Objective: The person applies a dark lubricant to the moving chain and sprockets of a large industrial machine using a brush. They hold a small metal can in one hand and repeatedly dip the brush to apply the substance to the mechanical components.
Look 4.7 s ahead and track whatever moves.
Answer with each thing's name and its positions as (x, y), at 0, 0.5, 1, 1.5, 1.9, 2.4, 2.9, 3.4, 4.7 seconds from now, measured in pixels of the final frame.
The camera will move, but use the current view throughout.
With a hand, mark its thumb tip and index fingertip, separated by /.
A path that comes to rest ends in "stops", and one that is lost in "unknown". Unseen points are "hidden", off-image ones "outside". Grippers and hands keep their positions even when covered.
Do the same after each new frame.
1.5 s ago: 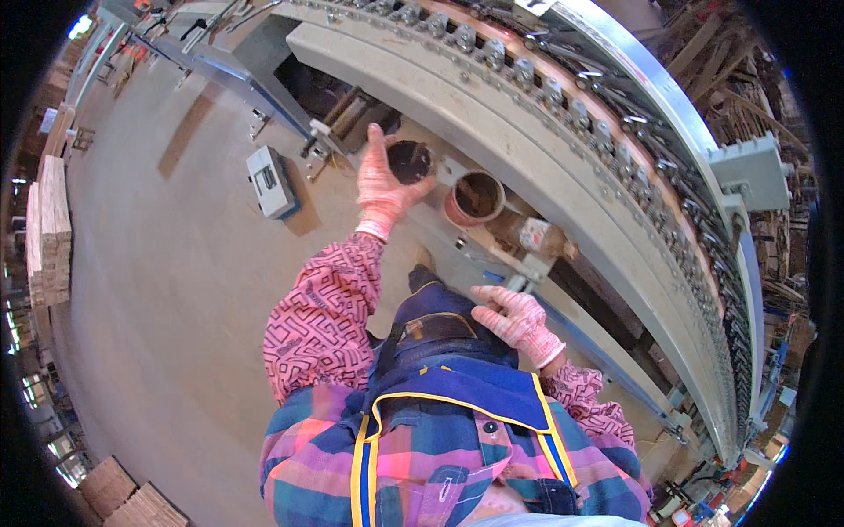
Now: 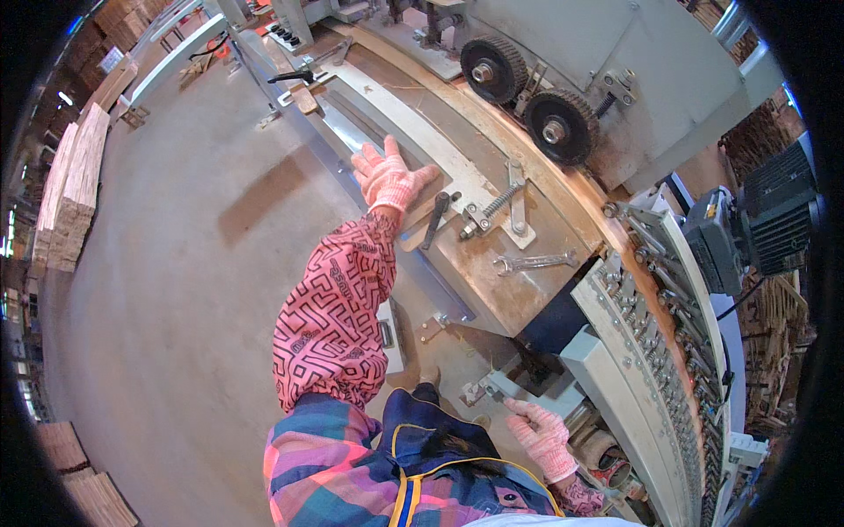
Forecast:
long flat metal blade: (359, 125) (359, 125) (377, 118) (407, 112) (404, 109) (572, 221) (589, 501) outside outside
left hand: (434, 173)/(388, 140) (441, 165)/(405, 136) (445, 162)/(429, 148) (438, 146)/(427, 141) (444, 140)/(452, 130) (571, 294)/(567, 286) outside/(506, 524) outside outside
right hand: (509, 422)/(511, 403) (502, 408)/(503, 390) (508, 415)/(511, 398) (510, 419)/(514, 403) (507, 420)/(513, 406) (562, 419)/(559, 406) (570, 523)/(567, 511) outside outside

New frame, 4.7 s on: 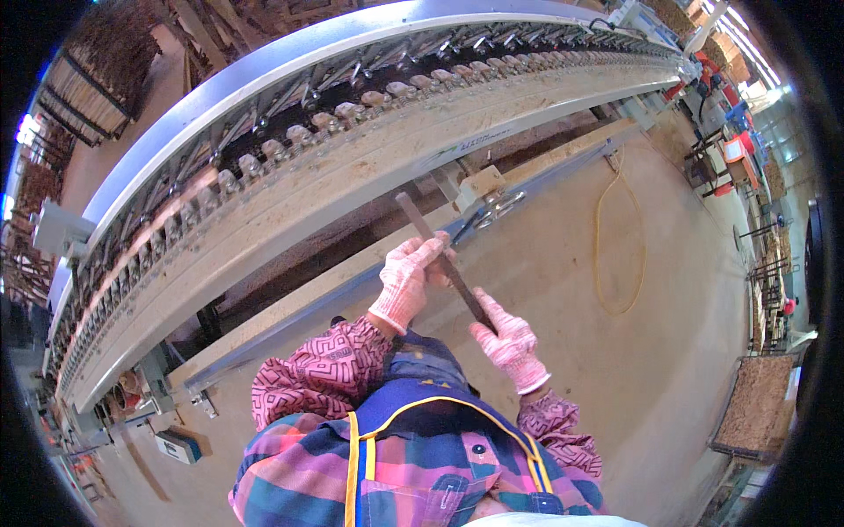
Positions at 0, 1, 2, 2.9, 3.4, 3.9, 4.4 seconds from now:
long flat metal blade: (446, 263) (448, 35) (426, 37) (415, 31) (424, 30) (426, 58) (441, 75)
left hand: (437, 239)/(445, 237) (484, 150)/(475, 146) (479, 156)/(468, 147) (472, 158)/(465, 151) (465, 170)/(459, 162) (462, 169)/(456, 157) (458, 168)/(454, 156)
right hand: (472, 327)/(480, 286) (493, 24)/(467, 19) (462, 15)/(448, 12) (443, 6)/(430, 9) (450, 15)/(435, 14) (460, 48)/(452, 45) (486, 78)/(473, 69)

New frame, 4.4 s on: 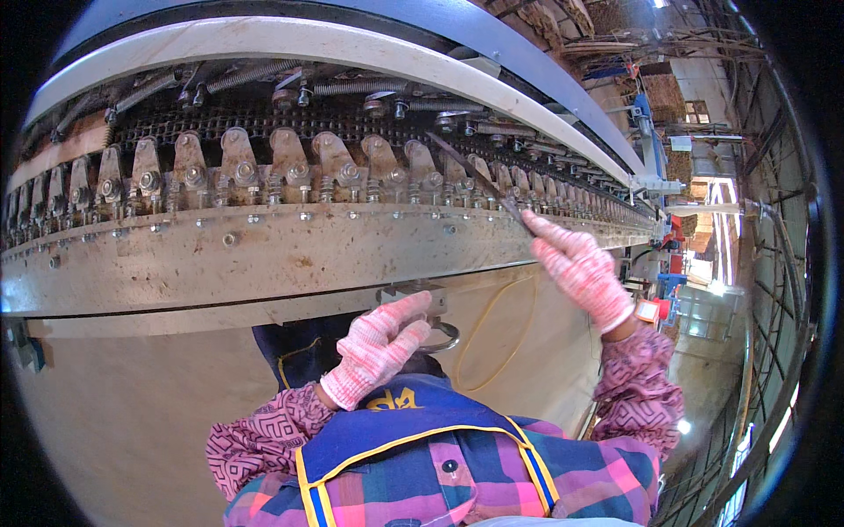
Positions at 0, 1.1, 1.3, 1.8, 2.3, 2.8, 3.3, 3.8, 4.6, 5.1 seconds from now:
long flat metal blade: (488, 186) (462, 189) (456, 192) (454, 200) (454, 195) (451, 190) (525, 155) (495, 201) (524, 143) (520, 145)
left hand: (422, 329)/(424, 298) (428, 335)/(430, 306) (427, 338)/(431, 309) (425, 346)/(429, 316) (419, 347)/(422, 317) (422, 344)/(425, 314) (428, 347)/(432, 317) (410, 355)/(411, 326) (418, 348)/(418, 319) (408, 338)/(407, 310)
right hand: (535, 248)/(529, 216) (483, 254)/(487, 225) (472, 256)/(477, 228) (473, 277)/(478, 246) (474, 261)/(477, 232) (468, 268)/(476, 241) (512, 243)/(534, 205) (512, 284)/(526, 247) (574, 184)/(558, 148) (570, 178)/(552, 145)

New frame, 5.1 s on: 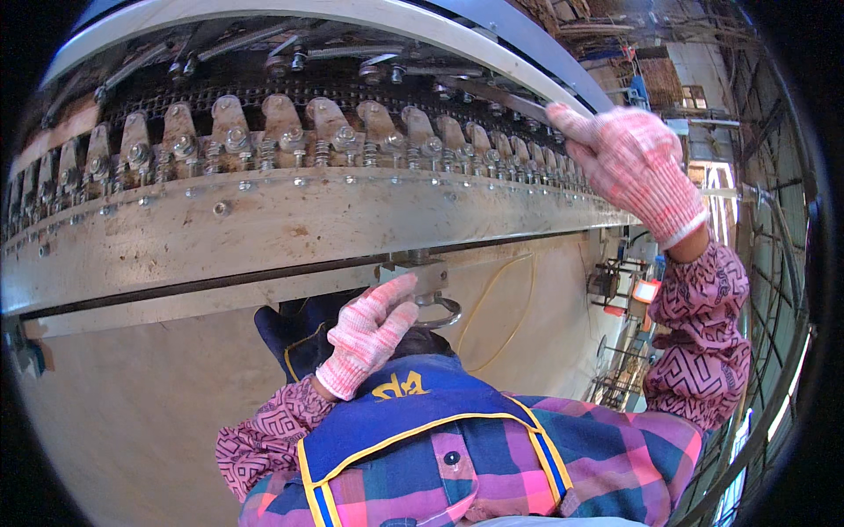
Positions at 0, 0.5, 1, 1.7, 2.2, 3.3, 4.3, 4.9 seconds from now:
long flat metal blade: (521, 105) (577, 146) (569, 133) (553, 132) (560, 205) (557, 179) (564, 171) (572, 179)
left hand: (409, 311)/(408, 282) (425, 318)/(426, 288) (424, 315)/(424, 288) (412, 307)/(411, 279) (432, 302)/(433, 273) (535, 176)/(517, 134) stops
right hand: (573, 137)/(553, 105) (620, 195)/(607, 156) (609, 168)/(593, 137) (602, 158)/(591, 140) (573, 264)/(578, 239) (572, 239)/(576, 215) (584, 228)/(588, 199) (591, 232)/(590, 207)

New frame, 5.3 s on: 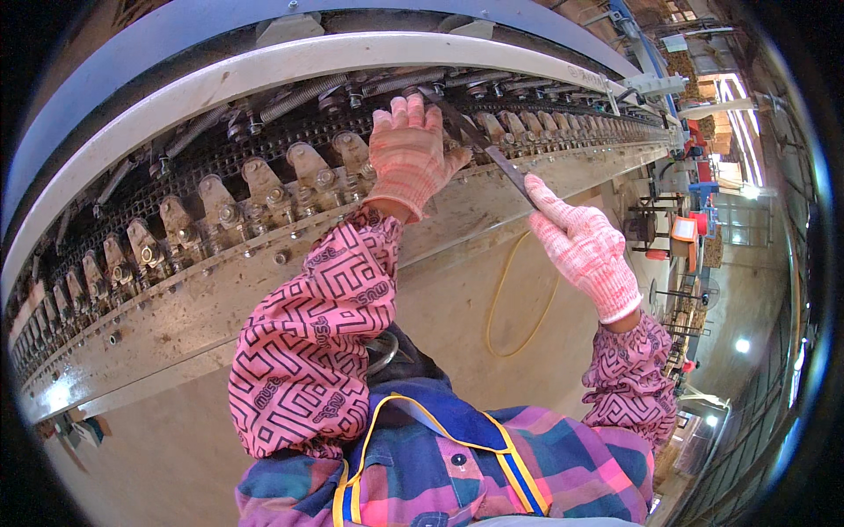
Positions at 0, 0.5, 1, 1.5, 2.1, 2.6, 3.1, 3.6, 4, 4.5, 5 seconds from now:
long flat metal blade: (489, 149) (488, 149) (490, 158) (480, 154) (497, 156) (449, 155) (455, 156) (484, 144) (476, 158) (477, 142) (480, 146)
left hand: (460, 158)/(421, 114) (460, 160)/(420, 118) (459, 157)/(420, 117) (459, 158)/(420, 117) (466, 156)/(429, 114) (438, 146)/(400, 109) (432, 149)/(395, 115) (457, 157)/(424, 120) (450, 159)/(413, 115) (455, 157)/(423, 115) (464, 159)/(428, 122)
right hand: (537, 224)/(533, 181) (543, 222)/(536, 177) (535, 228)/(533, 189) (529, 230)/(527, 190) (531, 220)/(527, 181) (476, 200)/(476, 168) (493, 217)/(491, 182) (533, 206)/(525, 166) (519, 224)/(516, 181) (536, 208)/(522, 161) (532, 215)/(525, 169)

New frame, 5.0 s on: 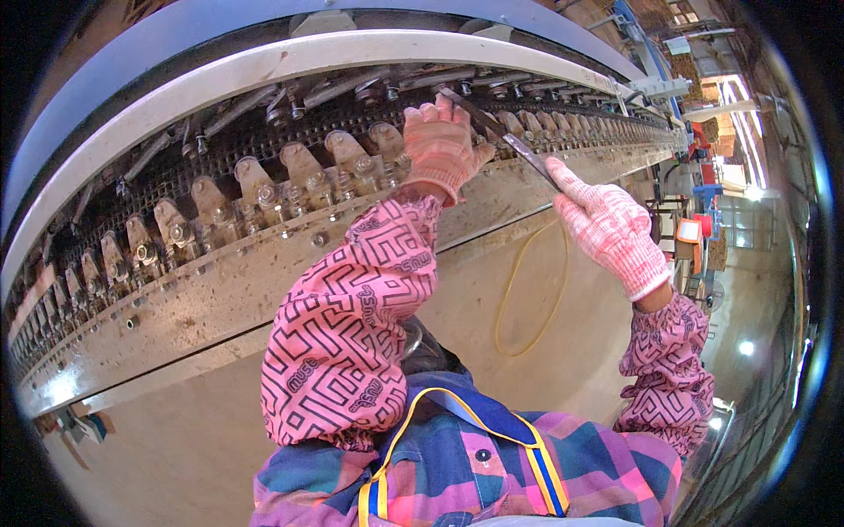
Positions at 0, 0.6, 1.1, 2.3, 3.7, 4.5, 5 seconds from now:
long flat metal blade: (508, 137) (513, 140) (509, 141) (511, 142) (515, 136) (493, 203) (168, 511)
left hand: (487, 152)/(452, 117) (483, 150)/(448, 114) (486, 150)/(451, 112) (485, 151)/(449, 111) (485, 151)/(451, 115) (372, 396)/(358, 379) (234, 502)/(207, 503)
right hand: (557, 201)/(549, 159) (554, 203)/(549, 164) (560, 208)/(553, 167) (557, 205)/(550, 165) (557, 202)/(553, 164) (509, 269)/(517, 232) (215, 511)/(194, 503)

